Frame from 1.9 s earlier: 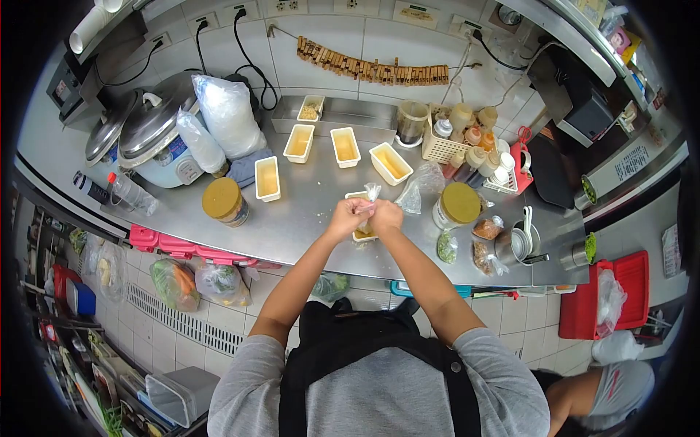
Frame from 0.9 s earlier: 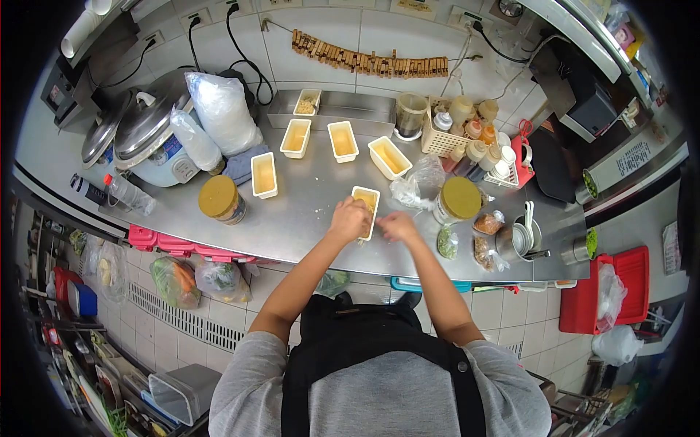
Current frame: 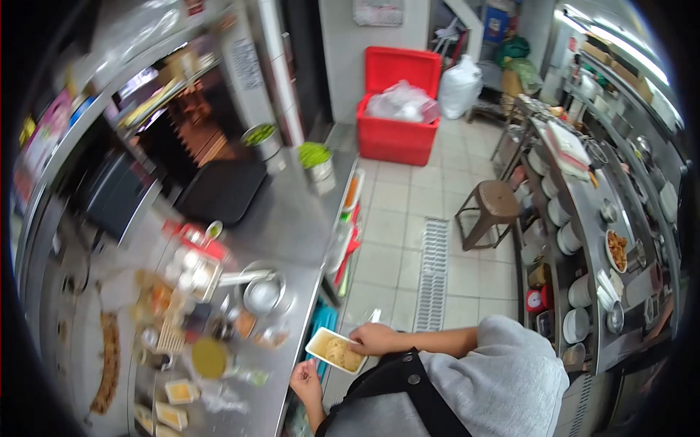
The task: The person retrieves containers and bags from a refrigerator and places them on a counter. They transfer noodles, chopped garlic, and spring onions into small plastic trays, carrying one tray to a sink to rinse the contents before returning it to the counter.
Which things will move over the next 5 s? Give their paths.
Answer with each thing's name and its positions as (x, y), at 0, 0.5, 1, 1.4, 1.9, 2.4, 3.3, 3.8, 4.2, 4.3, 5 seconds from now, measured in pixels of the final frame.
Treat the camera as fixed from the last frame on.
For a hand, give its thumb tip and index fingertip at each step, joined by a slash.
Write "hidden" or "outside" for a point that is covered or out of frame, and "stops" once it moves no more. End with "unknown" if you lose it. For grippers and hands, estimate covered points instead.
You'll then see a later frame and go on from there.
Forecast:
white plastic tray of noodles: (336, 351) (418, 165) (474, 111) (475, 83) (470, 62) (461, 52) (496, 59) (510, 69) (520, 74) (523, 75) (562, 89)
left hand: (311, 362)/(313, 364) (373, 243)/(361, 227) (465, 119)/(473, 111) (473, 87)/(471, 80) (468, 64)/(466, 59) (461, 54)/(458, 49) (493, 63)/(498, 59) (505, 72)/(512, 72) (516, 77)/(520, 77) (519, 78)/(522, 77) (559, 91)/(560, 90)
right hand: (349, 348)/(357, 345) (424, 175)/(429, 180) (477, 118)/(480, 124) (478, 93)/(478, 93) (472, 69)/(473, 70) (463, 60)/(464, 60) (498, 69)/(500, 73) (509, 86)/(508, 88) (522, 89)/(519, 90) (526, 90)/(523, 91) (571, 111)/(569, 112)

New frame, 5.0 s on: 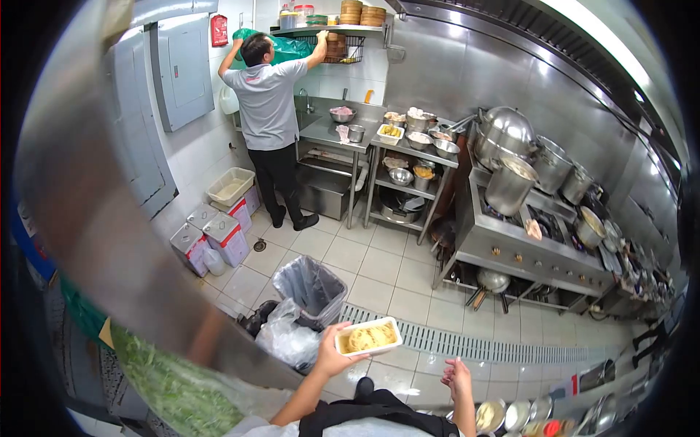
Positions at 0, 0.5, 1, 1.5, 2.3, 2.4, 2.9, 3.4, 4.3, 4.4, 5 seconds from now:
white plastic tray of noodles: (367, 338) (319, 219) (352, 125) (325, 99) (302, 84) (299, 89) (301, 108) stops
left hand: (367, 355)/(348, 326) (324, 228)/(304, 218) (352, 131)/(342, 121) (326, 103)/(318, 95) (302, 85)/(290, 78) (300, 90)/(288, 84) (302, 110)/(293, 107) stops
right hand: (457, 357)/(445, 361) (385, 209)/(380, 216) (397, 162)/(393, 168) (353, 100)/(350, 102) (310, 109)/(314, 112) (309, 110)/(313, 110) (312, 107)/(317, 100) (327, 114)/(334, 109) (336, 119)/(343, 114) (335, 121)/(341, 116) unknown

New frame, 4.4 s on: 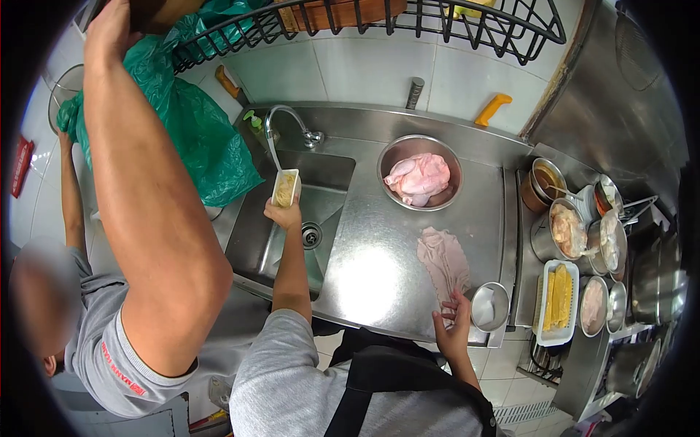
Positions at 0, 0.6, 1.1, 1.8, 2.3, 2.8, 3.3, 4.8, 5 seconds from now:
white plastic tray of noodles: (285, 189) (286, 181) (285, 176) (287, 203) (295, 292) (406, 309) (577, 420) hidden hidden
metal faucet handle: (314, 139) (314, 139) (314, 139) (314, 139) (313, 140) (376, 159) hidden hidden hidden
left hand: (295, 196)/(270, 198) (297, 188)/(272, 190) (295, 182)/(270, 184) (296, 217)/(266, 210) (308, 309)/(272, 300) (399, 337)/(378, 298) (563, 425)/(589, 405) unknown

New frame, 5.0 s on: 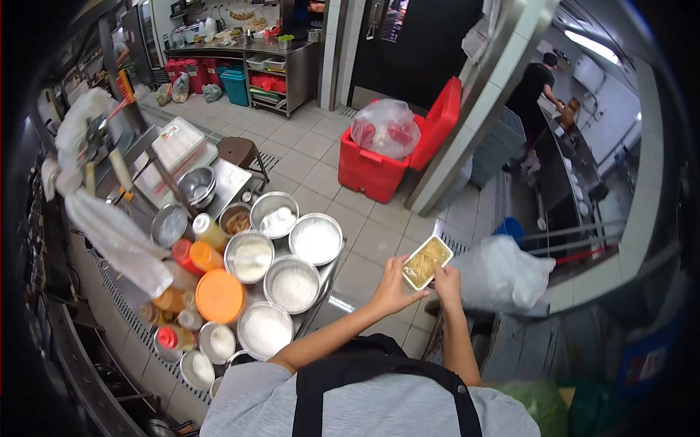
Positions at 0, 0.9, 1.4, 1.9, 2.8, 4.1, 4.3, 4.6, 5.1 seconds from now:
white plastic tray of noodles: (427, 262) (346, 89) (301, 57) (249, 41) (216, 28) (224, 29) stops
left hand: (426, 293)/(403, 254) (286, 130)/(280, 132) (254, 116)/(254, 120) (243, 138)/(247, 143) (192, 91)/(192, 94) (178, 75)/(176, 80) stops
right hand: (435, 264)/(429, 273) (354, 94)/(352, 98) (307, 61)/(305, 64) (253, 43)/(252, 46) (220, 30)/(219, 32) (228, 30)/(228, 31) stops

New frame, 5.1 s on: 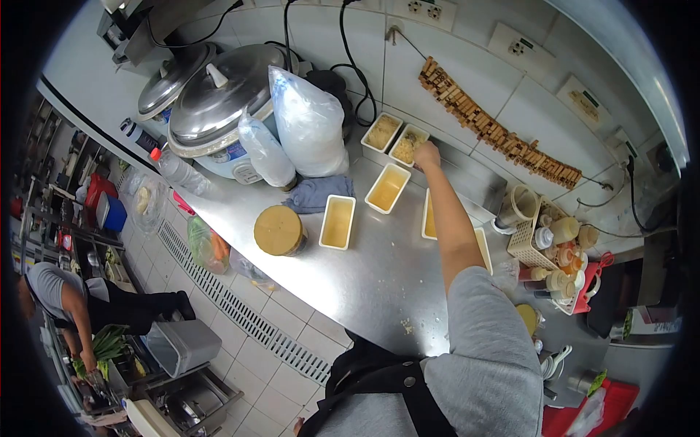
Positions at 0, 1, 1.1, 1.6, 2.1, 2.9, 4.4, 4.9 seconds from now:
empty white plastic tray: (387, 188) (391, 189) (393, 181) (366, 234) (370, 249) stops
clear bag of browned garlic: hidden (528, 346) (528, 346) (528, 346) (528, 346) (532, 371) (465, 320) (449, 314)
left hand: (299, 410)/(302, 413) (391, 235)/(393, 222) (389, 215)/(392, 204) (394, 276)/(389, 256) (443, 277)/(454, 265) (502, 380)/(524, 350) (436, 338)/(433, 333) (441, 321)/(450, 302)
right hand: (419, 152)/(419, 154) (406, 369)/(409, 362) (395, 376)/(400, 369) (421, 407)/(423, 404) (493, 379)/(495, 377) (549, 380)/(555, 371) (469, 336)/(496, 317) (447, 330)/(467, 316)

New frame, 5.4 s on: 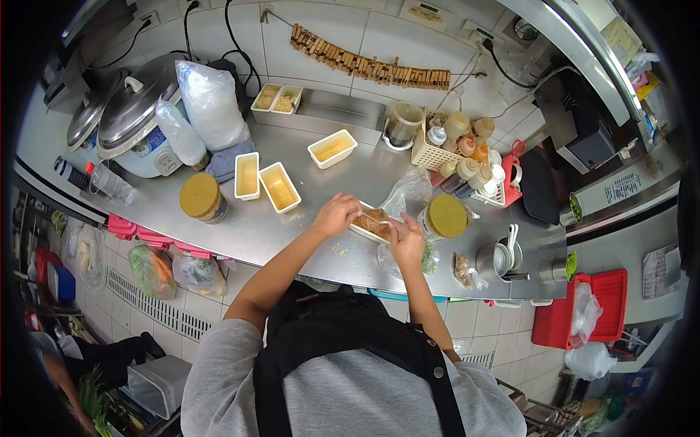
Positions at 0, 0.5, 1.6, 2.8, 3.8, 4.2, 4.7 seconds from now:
white plastic tray for browned garlic: (372, 225) (372, 225) (372, 225) (372, 225) (381, 205) (346, 88) (325, 83)
clear bag of browned garlic: (375, 221) (378, 216) (376, 208) (385, 201) (426, 226) (426, 218) (409, 233)
left hand: (358, 214)/(356, 210) (365, 196)/(364, 195) (367, 223)/(364, 199) (368, 210)/(366, 196) (366, 223)/(372, 197) (344, 106)/(326, 89) (340, 110)/(321, 93)
right hand: (393, 227)/(393, 221) (400, 216)/(401, 215) (388, 202)/(392, 193) (397, 202)/(399, 198) (429, 219)/(427, 213) (432, 217)/(427, 207) (404, 236)/(406, 222)

